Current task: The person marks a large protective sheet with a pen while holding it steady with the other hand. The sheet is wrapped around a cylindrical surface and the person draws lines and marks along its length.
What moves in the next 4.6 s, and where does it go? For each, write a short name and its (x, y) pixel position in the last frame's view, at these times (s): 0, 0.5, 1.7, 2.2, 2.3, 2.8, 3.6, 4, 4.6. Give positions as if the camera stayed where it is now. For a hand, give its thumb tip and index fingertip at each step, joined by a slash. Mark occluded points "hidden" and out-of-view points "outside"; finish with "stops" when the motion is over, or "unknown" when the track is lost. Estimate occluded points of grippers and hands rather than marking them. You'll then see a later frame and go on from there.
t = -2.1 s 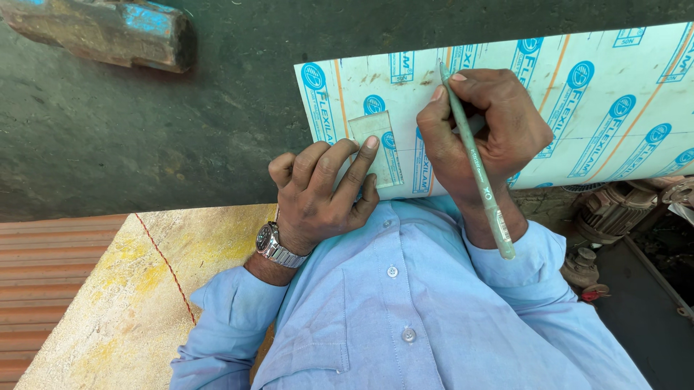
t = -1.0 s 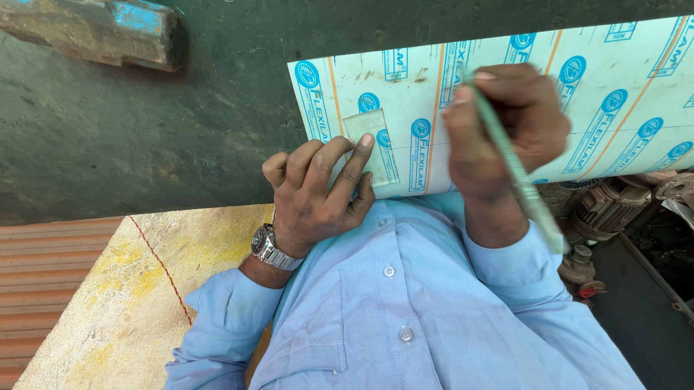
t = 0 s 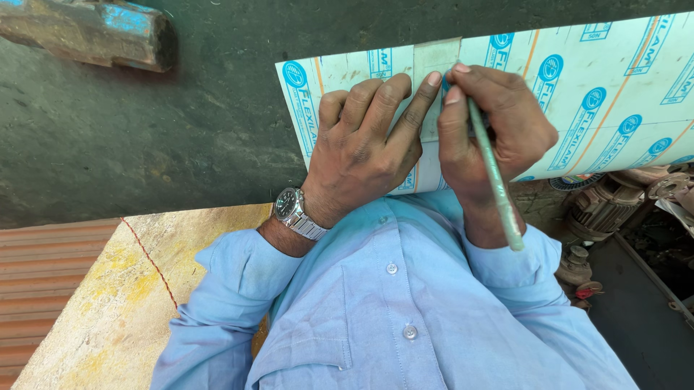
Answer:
green ballpoint pen: (490, 163) (469, 158) (472, 159) (471, 158) (471, 157) (519, 165) (476, 152) (477, 140) (456, 140)
small clear rectangular template: (436, 89) (435, 90) (437, 88) (436, 88) (437, 87) (427, 99) (333, 121) (342, 120) (346, 120)
left hand: (408, 123)/(433, 74) (418, 122)/(443, 64) (430, 122)/(444, 65) (429, 121)/(441, 66) (431, 118)/(444, 63) (414, 134)/(422, 89) (332, 151)/(329, 112) (339, 146)/(337, 109) (344, 147)/(342, 110)
right hand: (457, 86)/(460, 71) (444, 85)/(451, 74) (444, 85)/(450, 76) (446, 84)/(451, 74) (444, 84)/(452, 74) (488, 93)/(498, 81) (456, 81)/(474, 70) (443, 60)/(457, 59) (420, 63)/(434, 63)

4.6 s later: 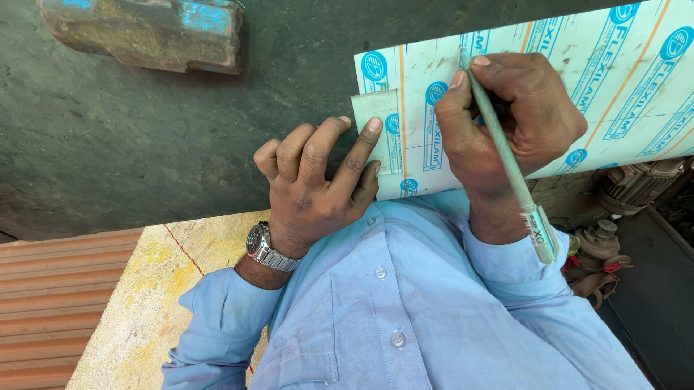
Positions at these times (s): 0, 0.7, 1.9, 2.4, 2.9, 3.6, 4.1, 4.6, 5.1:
green ballpoint pen: (505, 155) (505, 154) (456, 161) (454, 160) (497, 160) (599, 166) outside outside outside
small clear rectangular template: (377, 132) (379, 132) (379, 135) (379, 134) (380, 133) (380, 153) (396, 176) (374, 166) (371, 162)
large white sheet with blue logos: (602, 92) (602, 92) (602, 92) (602, 92) (602, 92) (600, 95) (685, 59) outside outside
left hand: (375, 160)/(374, 124) (380, 158)/(377, 121) (376, 159)/(374, 122) (377, 159)/(376, 123) (377, 160)/(376, 122) (396, 195)/(377, 144) (411, 215)/(399, 166) (397, 206)/(380, 158) (394, 201)/(380, 155)
right hand: (462, 72)/(479, 72) (465, 70)/(479, 70) (412, 85)/(426, 86) (413, 82)/(425, 82) (445, 81)/(462, 77) (599, 123)/(617, 88) outside outside outside

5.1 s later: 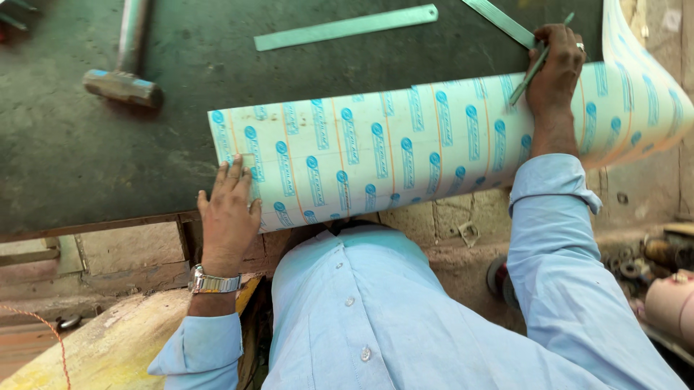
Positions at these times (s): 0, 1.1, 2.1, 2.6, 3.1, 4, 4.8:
green ballpoint pen: (540, 61) (606, 68) hidden hidden (593, 51) (639, 24) (426, 27)
small clear rectangular template: (243, 173) (254, 170) (257, 158) (274, 161) (262, 164) (247, 143) (246, 122)
large white sheet with blue logos: (445, 139) (442, 142) (438, 131) (428, 149) (456, 144) (461, 135) (458, 133)
short steel ruler: (346, 28) (346, 28) (346, 28) (346, 28) (346, 28) (346, 28) (346, 61)
long steel ruler: (497, 18) outside stops
left hand: (258, 201)/(249, 172) (267, 193)/(257, 163) (273, 167)/(254, 152) (282, 164)/(266, 153) (276, 164)/(225, 126) (260, 128)/(217, 81) (246, 115)/(242, 117)
right hand: (539, 54)/(539, 42) (594, 60)/(617, 53) unknown

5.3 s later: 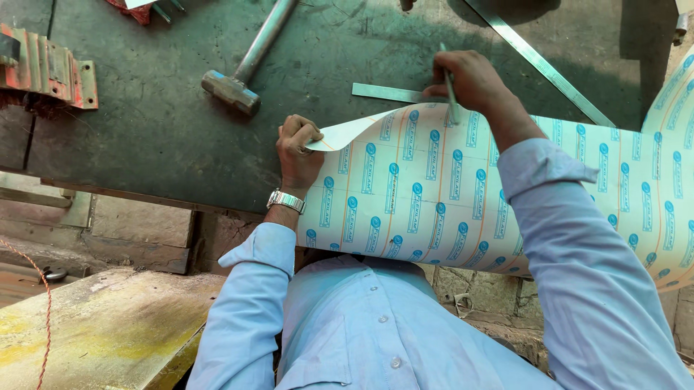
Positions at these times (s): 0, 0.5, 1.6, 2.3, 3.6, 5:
green ballpoint pen: (449, 85) (415, 90) (265, 48) (441, 203) (476, 188) (380, 205)
small clear rectangular template: (316, 145) (319, 142) hidden (340, 121) (362, 178) (366, 181)
large white sheet with blue logos: (488, 190) (462, 189) (433, 173) (482, 189) (442, 149) (403, 156)
short steel ruler: (421, 96) (405, 94) (255, 123) stops
left hand: (319, 136)/(317, 139) (320, 136)/(317, 137) (327, 133)/(320, 121) (351, 120)/(338, 109) (363, 179)/(367, 164) (358, 187)/(365, 166)
right hand: (427, 97)/(441, 79) (408, 99)/(409, 85) (263, 35)/(273, 26) (431, 185)/(442, 171) (469, 170)/(476, 168) (367, 185)/(374, 183)

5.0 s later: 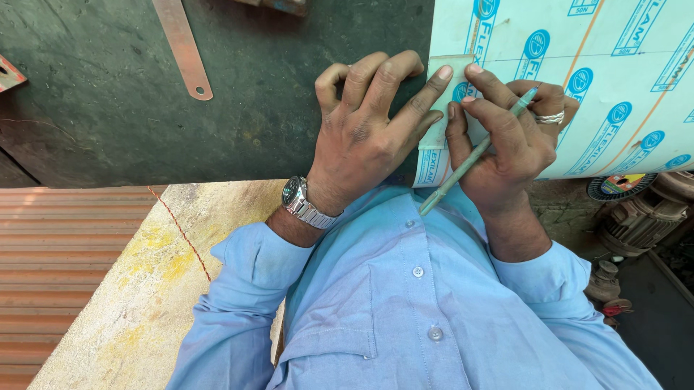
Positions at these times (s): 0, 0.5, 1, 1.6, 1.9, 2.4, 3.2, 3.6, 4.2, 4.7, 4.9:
green ballpoint pen: (478, 152) (483, 145) (483, 146) (521, 152) (542, 153) (497, 147) (546, 164) (540, 149) (513, 153) (506, 144) (505, 145)
small clear rectangular template: (447, 102) (450, 97) (449, 99) (446, 97) (442, 98) (442, 100) (454, 102) (444, 95) (452, 95) (454, 91) (457, 91)
left hand: (431, 117)/(443, 74) (433, 113)/(444, 71) (437, 113)/(449, 68) (435, 109)/(447, 63) (435, 110)/(442, 62) (436, 106)/(453, 54) (448, 103)/(461, 60) (440, 105)/(457, 51) (450, 106)/(463, 53) (449, 100)/(465, 48) (451, 100)/(466, 48)
right hand: (449, 103)/(465, 104) (449, 97)/(468, 100) (451, 97)/(468, 102) (493, 100)/(507, 91) (509, 100)/(522, 94) (473, 103)/(485, 102) (519, 103)/(528, 78) (512, 79)/(519, 71) (483, 80)/(502, 83) (477, 74)/(494, 77) (476, 74)/(493, 77)

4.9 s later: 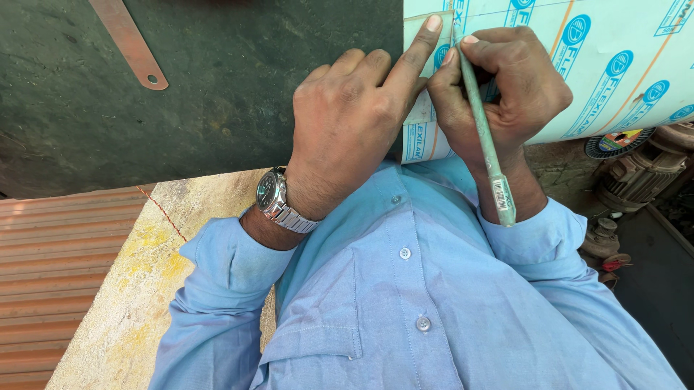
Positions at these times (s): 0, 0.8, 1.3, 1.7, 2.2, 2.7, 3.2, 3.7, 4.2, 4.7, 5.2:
green ballpoint pen: (481, 124) (484, 124) (487, 125) (501, 134) (537, 130) (484, 117) stops
small clear rectangular template: (427, 67) (427, 67) (428, 67) (426, 67) (448, 89) (451, 73) (447, 71) (446, 69) (449, 67) (452, 64) (448, 68)
left hand: (423, 78)/(433, 18) (423, 79)/(435, 16) (418, 79)/(435, 15) (423, 83)/(434, 14) (420, 99)/(454, 39) (443, 84)/(461, 22) (435, 81)/(455, 19) (413, 87)/(451, 14) (407, 87)/(453, 16) (412, 83)/(453, 19) (442, 91)/(455, 19)
right hand: (446, 47)/(464, 49) (450, 45)/(466, 45) (452, 47)/(466, 49) (460, 52)/(479, 53) (497, 49)/(505, 39) (461, 53)/(477, 35) (457, 51)/(472, 35) (456, 51)/(472, 30) (462, 51)/(475, 31) stops

